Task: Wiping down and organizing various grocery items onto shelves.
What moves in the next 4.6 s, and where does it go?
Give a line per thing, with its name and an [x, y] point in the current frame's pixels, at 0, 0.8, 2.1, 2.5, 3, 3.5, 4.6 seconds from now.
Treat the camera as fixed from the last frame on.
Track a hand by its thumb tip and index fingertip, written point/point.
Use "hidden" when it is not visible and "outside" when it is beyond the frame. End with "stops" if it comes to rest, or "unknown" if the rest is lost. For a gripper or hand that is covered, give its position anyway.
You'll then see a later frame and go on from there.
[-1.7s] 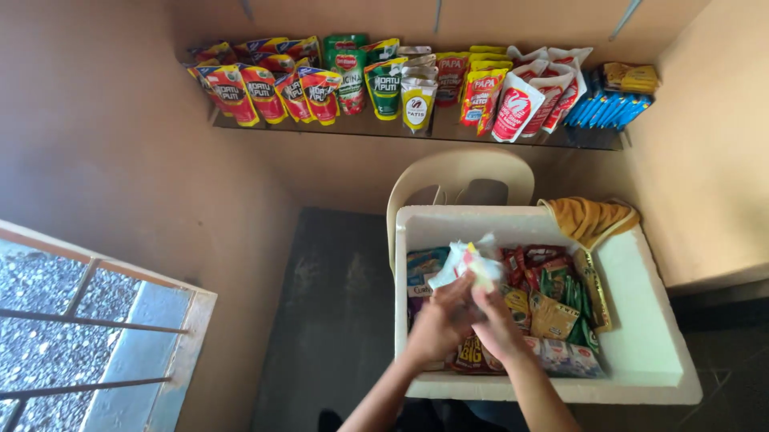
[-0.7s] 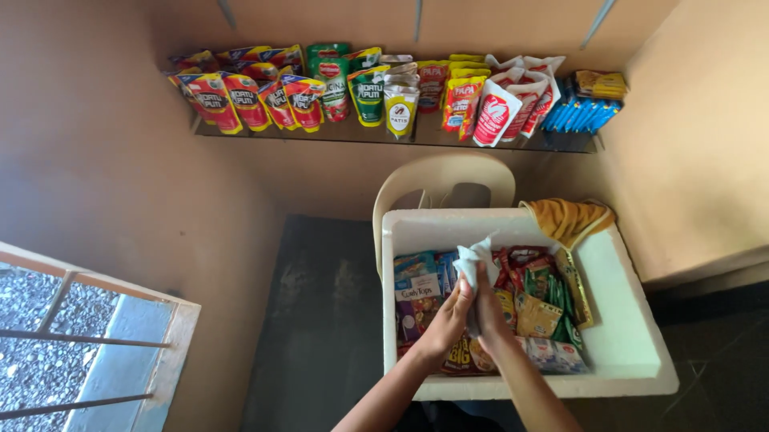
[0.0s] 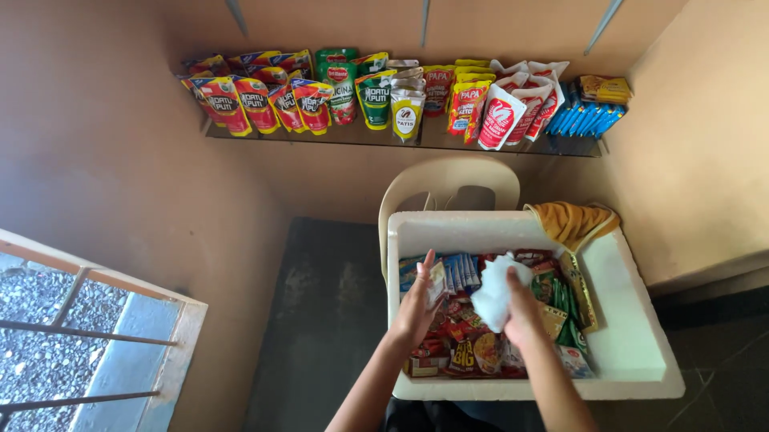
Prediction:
white wiping cloth: [497, 290] [487, 288] [481, 280] [497, 292] stops
yellow and brown packet: [434, 286] [447, 276] [462, 267] [467, 253] [604, 103] [591, 83] [619, 72]
left hand: [420, 267]/[433, 251] [424, 263]/[435, 247] [439, 250]/[446, 239] [452, 234]/[464, 238] [566, 142]/[552, 123] [591, 118]/[579, 111] [566, 201]/[574, 179]
right hand: [508, 269]/[491, 269] [486, 272]/[495, 260] [471, 266]/[466, 260] [510, 257]/[526, 250] [617, 106]/[622, 98] [601, 82]/[602, 70] [630, 144]/[634, 116]

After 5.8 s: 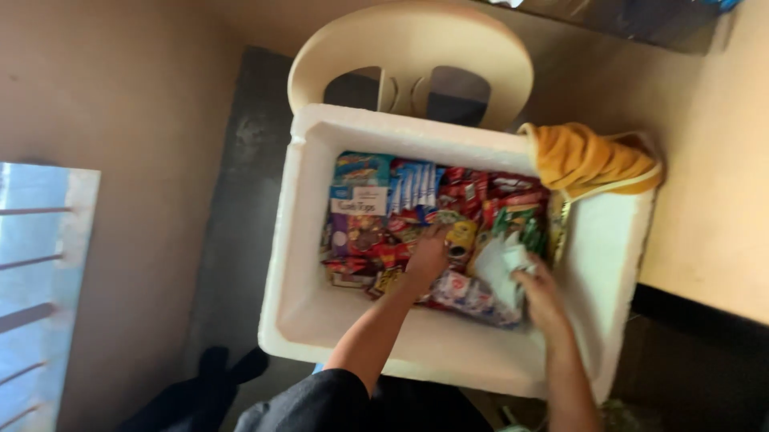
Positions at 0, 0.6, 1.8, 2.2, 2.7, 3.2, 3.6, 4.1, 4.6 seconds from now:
white wiping cloth: [499, 265] [510, 250] [29, 225] [8, 142] [12, 92] outside [148, 68] [15, 85] [67, 116]
yellow and green patterned packet: [459, 236] [460, 221] hidden [109, 179] [93, 142] [44, 126] outside [48, 110] [36, 109]
left hand: [441, 248]/[453, 225] [461, 228]/[450, 199] [78, 183]/[115, 175] [78, 141]/[123, 133] [57, 109]/[106, 97] [57, 95]/[105, 86] outside/[1, 64] outside/[47, 75] [43, 97]/[69, 75]
right hand: [516, 273]/[523, 253] [519, 254]/[515, 247] [58, 258]/[39, 213] [68, 175]/[39, 124] [73, 123]/[65, 75] [26, 136]/outside [191, 58]/[197, 49] [79, 108]/[90, 85] [122, 104]/[167, 128]

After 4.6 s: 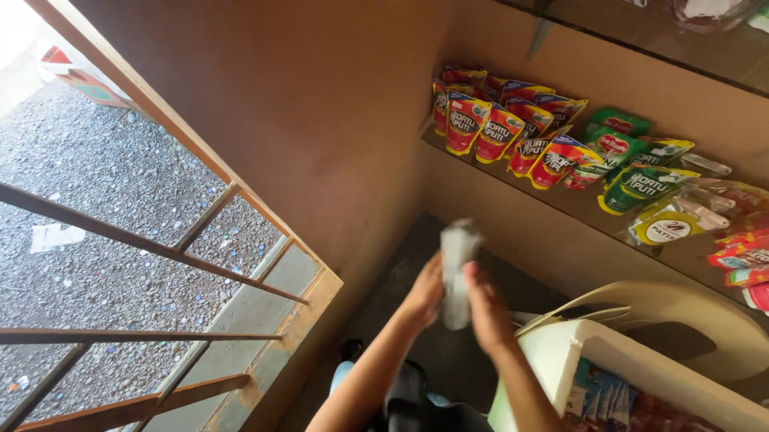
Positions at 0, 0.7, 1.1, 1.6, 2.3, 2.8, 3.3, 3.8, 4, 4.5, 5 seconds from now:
white wiping cloth: [458, 271] [497, 263] [466, 246] [506, 265] [472, 266] [514, 404] outside outside stops
yellow and green patterned packet: [462, 268] [465, 269] [487, 254] [472, 256] [450, 284] [473, 371] outside outside outside outside outside
left hand: [443, 252]/[447, 238] [447, 252]/[471, 243] [466, 248]/[474, 231] [456, 250]/[455, 227] [435, 280]/[457, 259] [444, 345]/[475, 327] [532, 392]/[559, 383] [681, 426]/[694, 426] [757, 403]/[743, 372] outside outside
right hand: [475, 270]/[479, 290] [502, 261]/[495, 260] [491, 263]/[479, 248] [511, 255]/[506, 249] [465, 283]/[467, 256] [486, 398]/[498, 365] outside outside/[731, 420] outside outside outside

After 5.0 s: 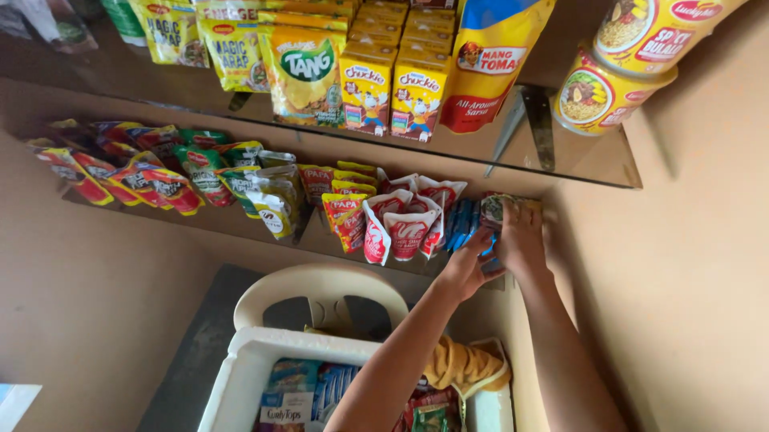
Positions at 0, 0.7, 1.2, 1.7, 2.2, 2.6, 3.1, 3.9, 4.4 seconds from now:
yellow and green patterned packet: [509, 211] [526, 232] hidden hidden hidden hidden hidden hidden hidden
left hand: [489, 243]/[488, 222] [371, 422]/[386, 410] outside outside outside [384, 430]/[369, 427] outside/[338, 428] outside outside
right hand: [505, 230]/[507, 198] [437, 397]/[429, 377] outside outside outside outside outside outside/[180, 403] outside

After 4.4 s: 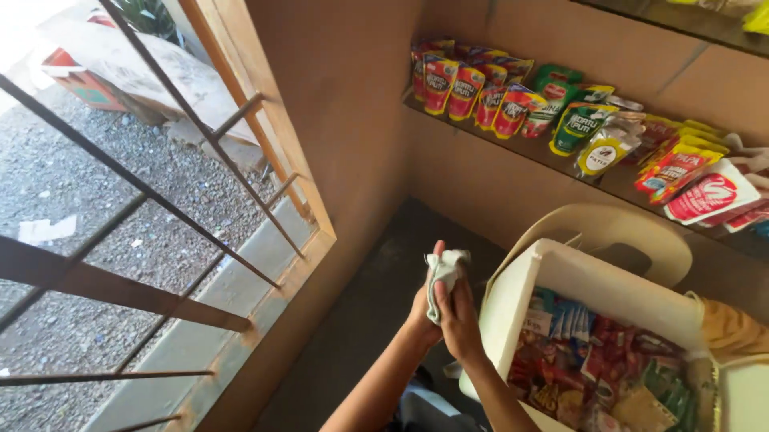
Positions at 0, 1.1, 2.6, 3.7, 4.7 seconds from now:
white wiping cloth: [445, 276] [506, 268] [521, 256] [515, 284] [481, 264]
small red seasoning sachet: hidden [479, 279] [493, 277] [490, 279] [467, 244]
left hand: [436, 262]/[454, 252] [472, 256]/[488, 247] [474, 255]/[494, 246] [480, 265]/[493, 255] [471, 256]/[479, 252]
right hand: [438, 283]/[460, 254] [510, 278]/[517, 244] [536, 240]/[526, 236] [522, 278]/[513, 281] [498, 266]/[487, 257]

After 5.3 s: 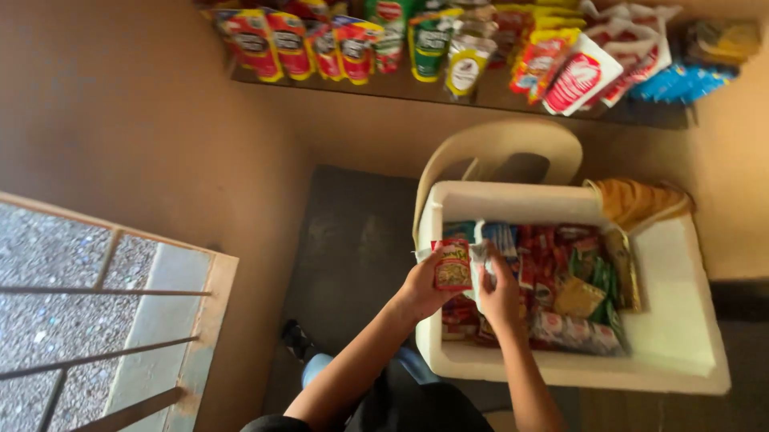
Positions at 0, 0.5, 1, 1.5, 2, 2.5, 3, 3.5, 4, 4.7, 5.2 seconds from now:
white wiping cloth: [482, 264] [499, 241] [499, 241] [499, 241] [499, 241] [499, 241] [499, 241] [499, 241] [499, 241] [499, 241] [476, 263]
small red seasoning sachet: [452, 265] [460, 239] outside outside outside outside outside hidden hidden hidden hidden
left hand: [440, 245]/[458, 245] [455, 224]/[464, 224] outside outside outside outside [429, 25]/outside [467, 286]/[474, 272] [469, 327]/[464, 309] [463, 311]/[461, 297] [465, 299]/[461, 286]
right hand: [483, 271]/[484, 241] [480, 253]/[475, 240] outside outside outside outside [456, 40]/outside [473, 286]/[480, 262] [471, 344]/[470, 340] [502, 302]/[494, 287] [511, 281]/[500, 270]

